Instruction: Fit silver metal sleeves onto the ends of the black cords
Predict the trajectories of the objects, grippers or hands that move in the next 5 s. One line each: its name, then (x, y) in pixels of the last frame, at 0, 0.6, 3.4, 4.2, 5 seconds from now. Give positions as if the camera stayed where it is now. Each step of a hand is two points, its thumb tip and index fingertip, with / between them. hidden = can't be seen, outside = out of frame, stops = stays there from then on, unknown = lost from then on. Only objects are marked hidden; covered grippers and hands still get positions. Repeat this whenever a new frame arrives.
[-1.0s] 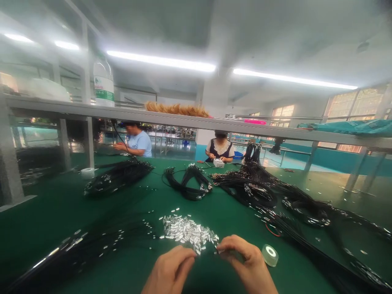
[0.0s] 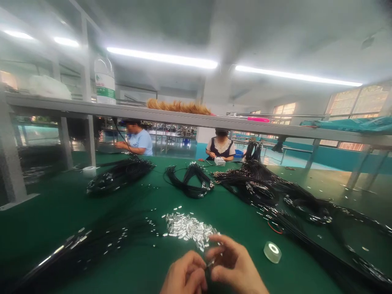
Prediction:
black cord: (206, 267) (211, 246) hidden hidden hidden
right hand: (215, 265)/(212, 239) (227, 243)/(220, 244) (211, 254)/(211, 243) (224, 239)/(222, 239) (226, 240)/(221, 238)

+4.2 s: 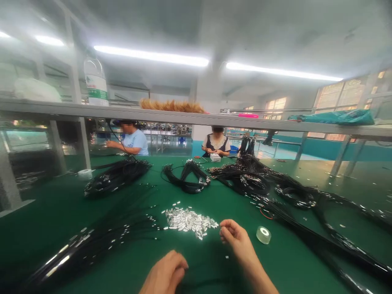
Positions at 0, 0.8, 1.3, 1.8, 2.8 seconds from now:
black cord: hidden (210, 233) (208, 238) (207, 245) (199, 236)
silver metal sleeve: (220, 226) (219, 227) (217, 234) hidden hidden
right hand: (221, 226)/(219, 227) (221, 226)/(217, 225) (218, 234)/(216, 233) (210, 242)/(213, 247) (210, 240)/(199, 241)

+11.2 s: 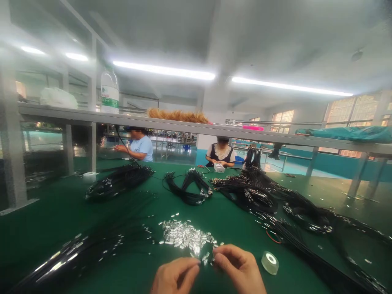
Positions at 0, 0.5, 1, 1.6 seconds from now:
black cord: (205, 261) (203, 259) (202, 273) (197, 257)
silver metal sleeve: (214, 256) (214, 255) (207, 271) hidden
right hand: (214, 255)/(212, 256) (216, 254)/(214, 253) (206, 272)/(207, 257) (213, 255)/(211, 255)

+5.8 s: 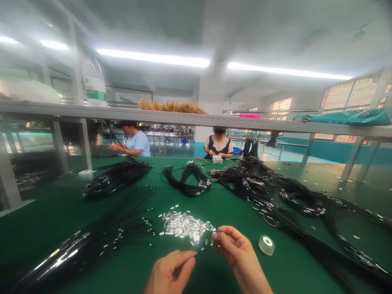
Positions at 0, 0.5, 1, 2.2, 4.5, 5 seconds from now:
black cord: (199, 252) (198, 253) (196, 255) (199, 247) (52, 272) hidden
silver metal sleeve: (218, 234) (214, 238) (202, 249) hidden hidden hidden
silver metal sleeve: hidden hidden hidden (212, 243) (64, 261) hidden
right hand: (220, 233)/(218, 231) (216, 240)/(215, 240) (209, 251)/(205, 243) (213, 242)/(212, 244) unknown

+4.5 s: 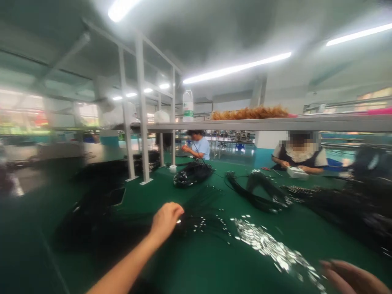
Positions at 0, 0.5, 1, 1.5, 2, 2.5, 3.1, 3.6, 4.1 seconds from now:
black cord: hidden hidden hidden (317, 283) (310, 280) (314, 286) (304, 272) (301, 274) (303, 277)
silver metal sleeve: hidden hidden (338, 275) (333, 276) (327, 282) hidden hidden hidden hidden

